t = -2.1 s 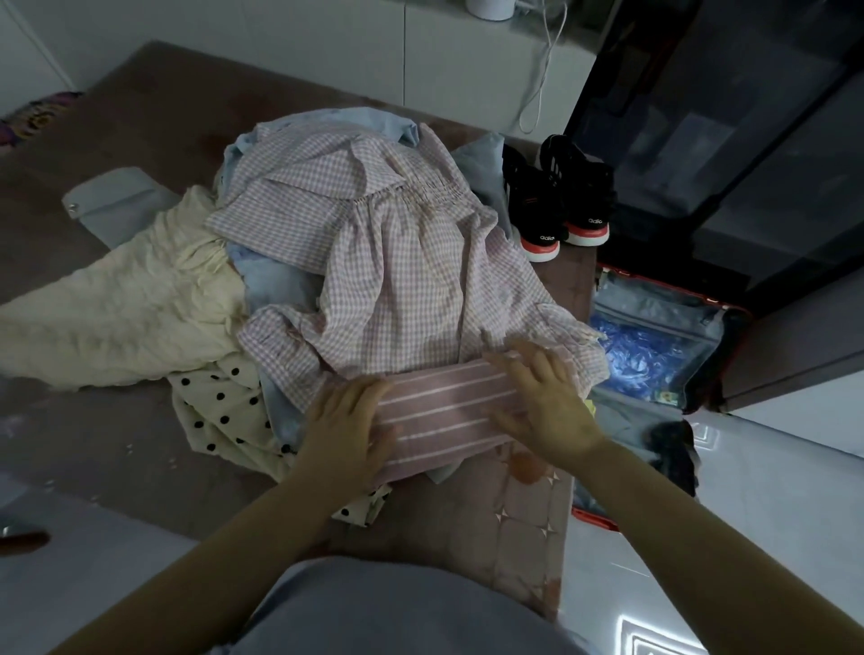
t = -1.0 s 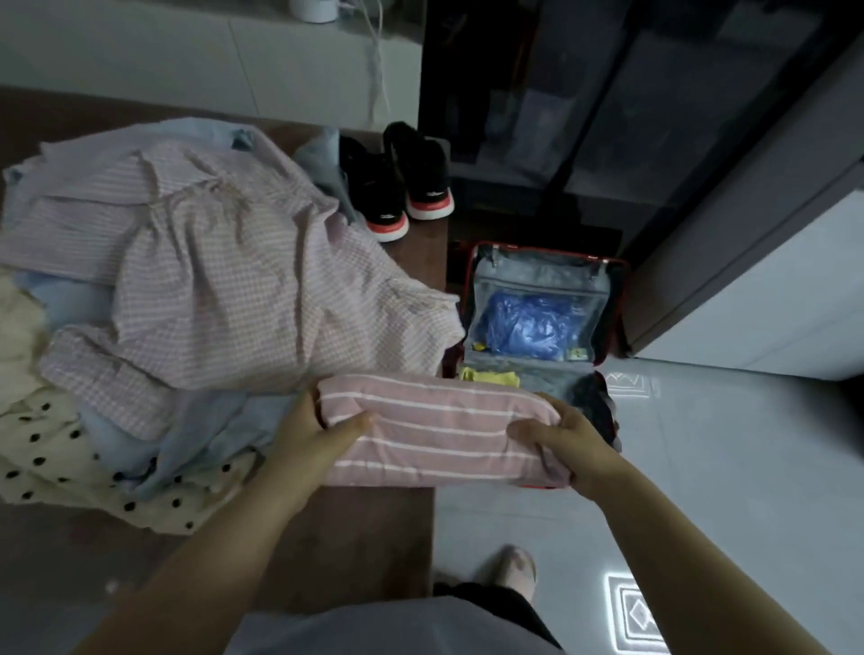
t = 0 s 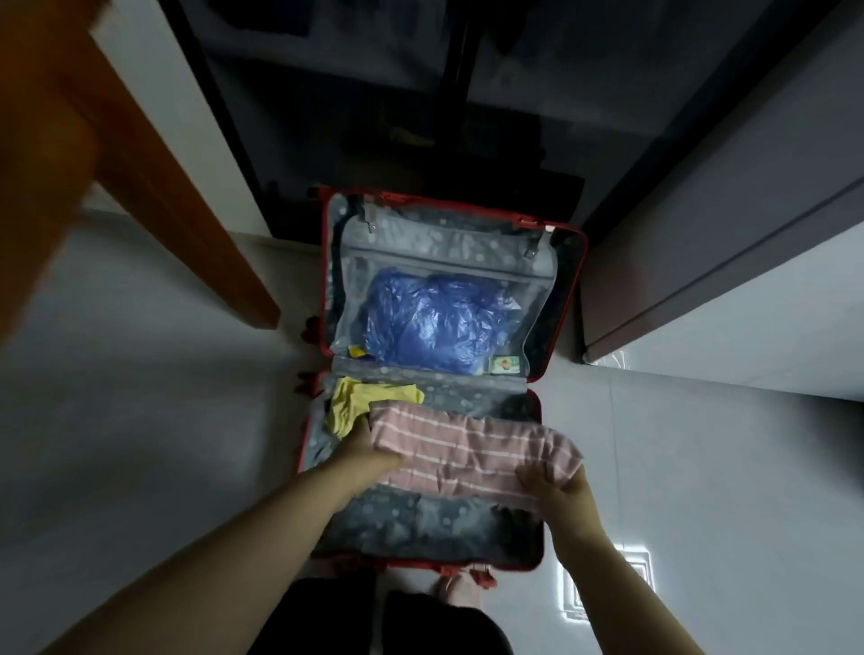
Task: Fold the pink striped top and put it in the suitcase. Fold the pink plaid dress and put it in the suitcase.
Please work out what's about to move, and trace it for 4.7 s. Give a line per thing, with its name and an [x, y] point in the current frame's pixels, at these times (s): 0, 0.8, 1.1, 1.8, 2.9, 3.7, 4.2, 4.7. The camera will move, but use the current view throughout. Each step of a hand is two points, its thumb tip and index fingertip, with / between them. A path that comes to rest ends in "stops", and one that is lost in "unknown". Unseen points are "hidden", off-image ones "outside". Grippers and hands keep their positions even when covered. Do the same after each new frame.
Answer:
pink striped top: [471, 456] [465, 412] [476, 412] stops
left hand: [409, 450]/[373, 409] [437, 430]/[439, 406] [420, 448]/[424, 415] outside unknown
right hand: [522, 473]/[531, 454] [471, 432]/[476, 405] [475, 459]/[483, 421] outside/[227, 534] unknown

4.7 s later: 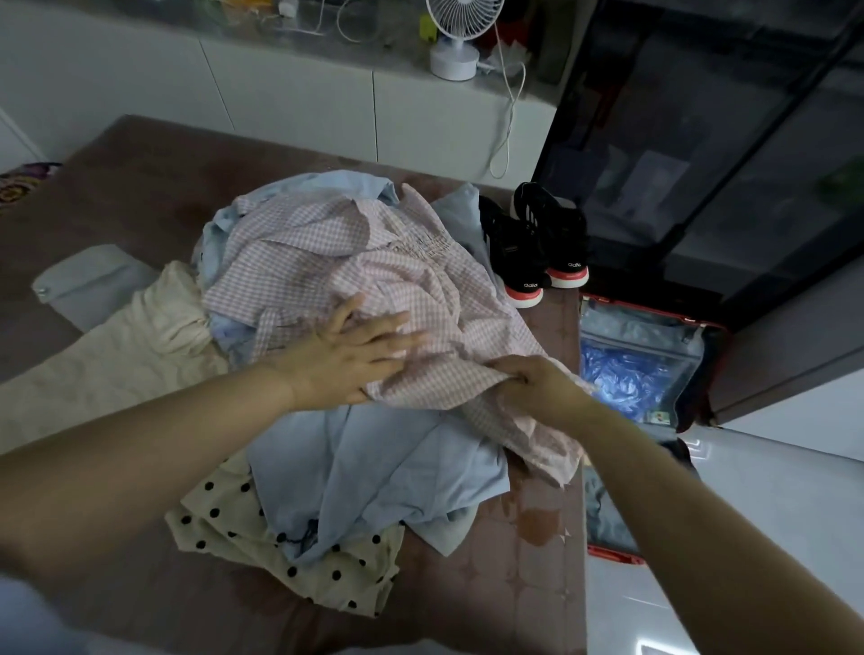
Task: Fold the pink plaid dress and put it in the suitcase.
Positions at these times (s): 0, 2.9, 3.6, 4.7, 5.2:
pink plaid dress: [398, 304] [364, 424] [364, 362] [369, 310] [346, 368]
left hand: [379, 394]/[395, 356] [169, 508]/[149, 531] [174, 316]/[149, 259] [223, 351]/[216, 325] unknown
right hand: [494, 386]/[483, 383] [594, 490]/[592, 501] [587, 401]/[586, 363] [564, 346]/[560, 345] [619, 453]/[574, 421]

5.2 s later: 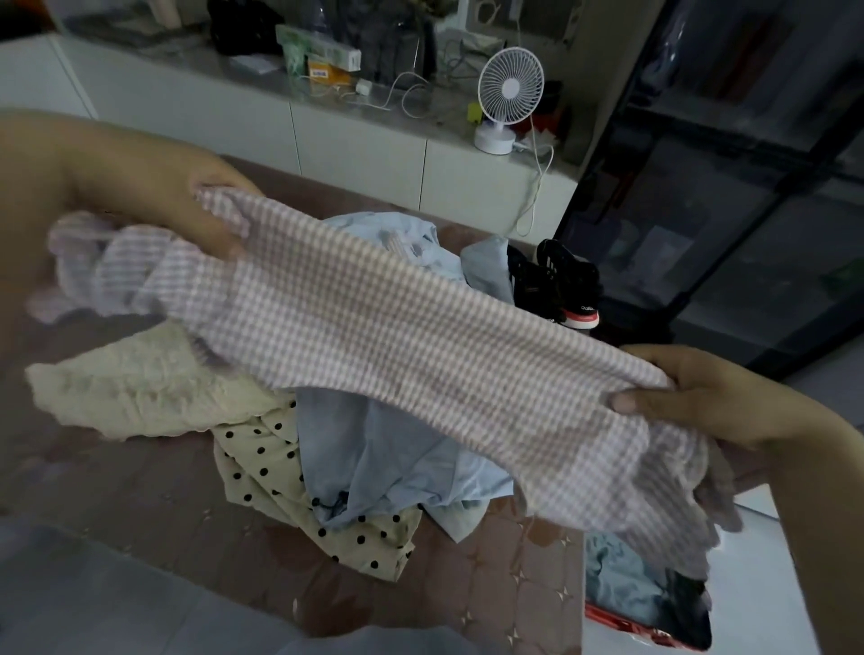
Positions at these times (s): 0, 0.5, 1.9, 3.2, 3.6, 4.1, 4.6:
pink plaid dress: [405, 344] [404, 391] [413, 363] [401, 345] [400, 397] [400, 401] [395, 375]
right hand: [614, 405]/[582, 383] [569, 279]/[567, 276] [542, 261]/[553, 234] [605, 448]/[603, 427] [548, 535]/[571, 498] [359, 546]/[365, 565] [412, 392]/[410, 406]

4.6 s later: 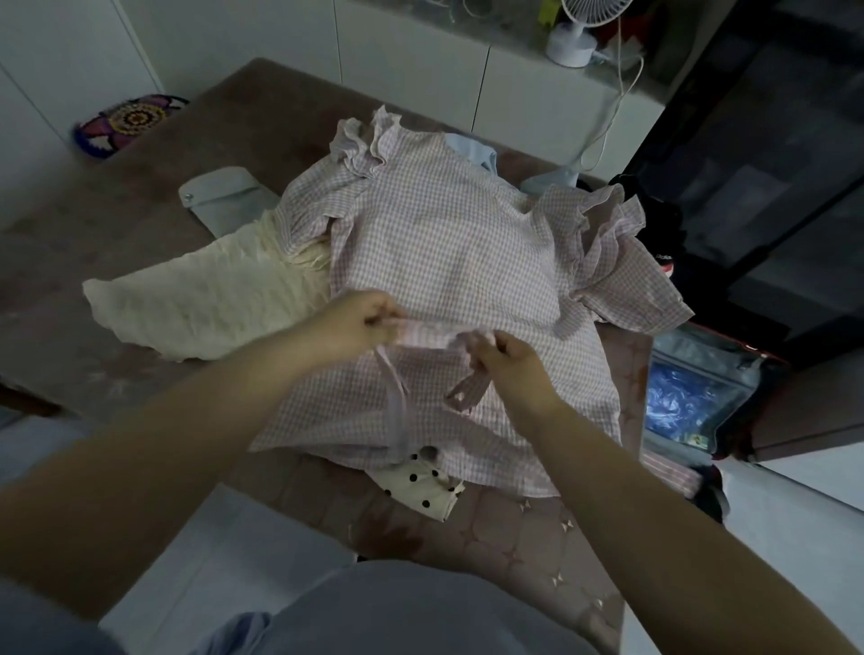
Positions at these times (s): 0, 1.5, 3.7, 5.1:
pink plaid dress: [459, 317] [458, 339] [451, 342] [451, 314]
left hand: [409, 323]/[409, 317] [435, 280]/[446, 253] [415, 128]/[410, 127] [385, 130]/[387, 114]
right hand: [475, 336]/[473, 351] [481, 254]/[505, 228] [569, 202]/[588, 208] [501, 247]/[501, 190]

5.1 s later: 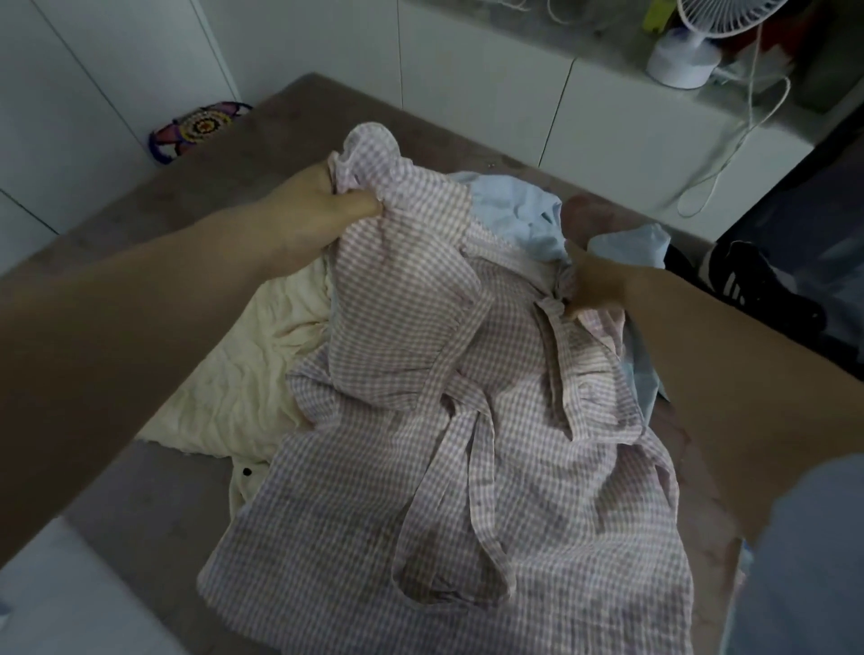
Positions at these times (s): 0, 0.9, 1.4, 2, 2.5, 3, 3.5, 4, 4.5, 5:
pink plaid dress: [466, 425] [462, 514] [460, 576] [454, 604] [448, 604] [435, 615] outside outside [573, 639] outside

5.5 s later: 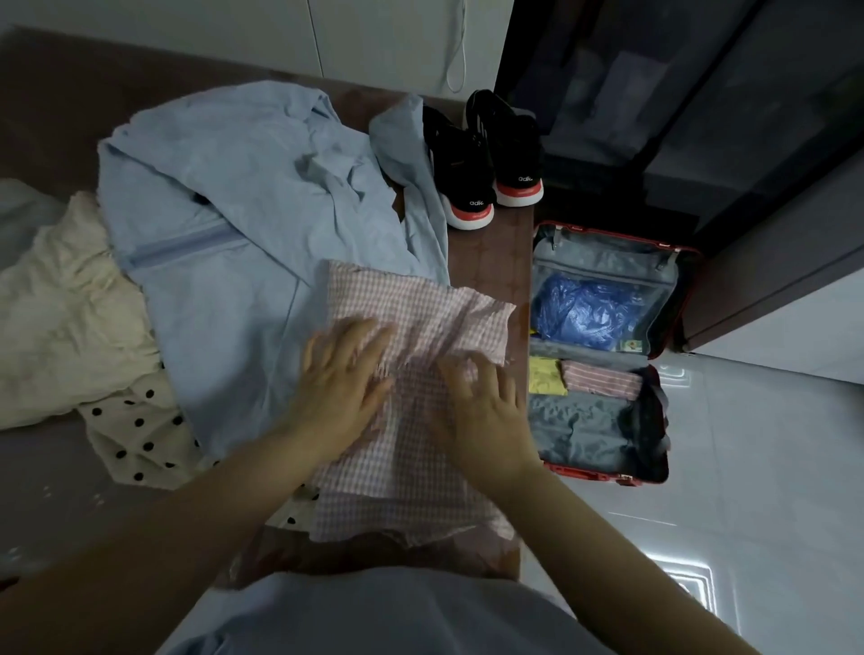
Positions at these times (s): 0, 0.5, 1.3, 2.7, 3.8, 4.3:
pink plaid dress: [412, 401] [420, 394] [406, 391] [410, 461] [543, 461] [706, 414]
left hand: [384, 369]/[370, 319] [374, 346]/[361, 318] [350, 382]/[337, 339] [354, 486]/[306, 391] [507, 420]/[484, 382] [662, 386]/[618, 374]
right hand: [431, 406]/[447, 354] [474, 346]/[498, 320] [444, 383]/[443, 357] [493, 461]/[509, 463] [594, 473]/[588, 446] [752, 418]/[725, 408]

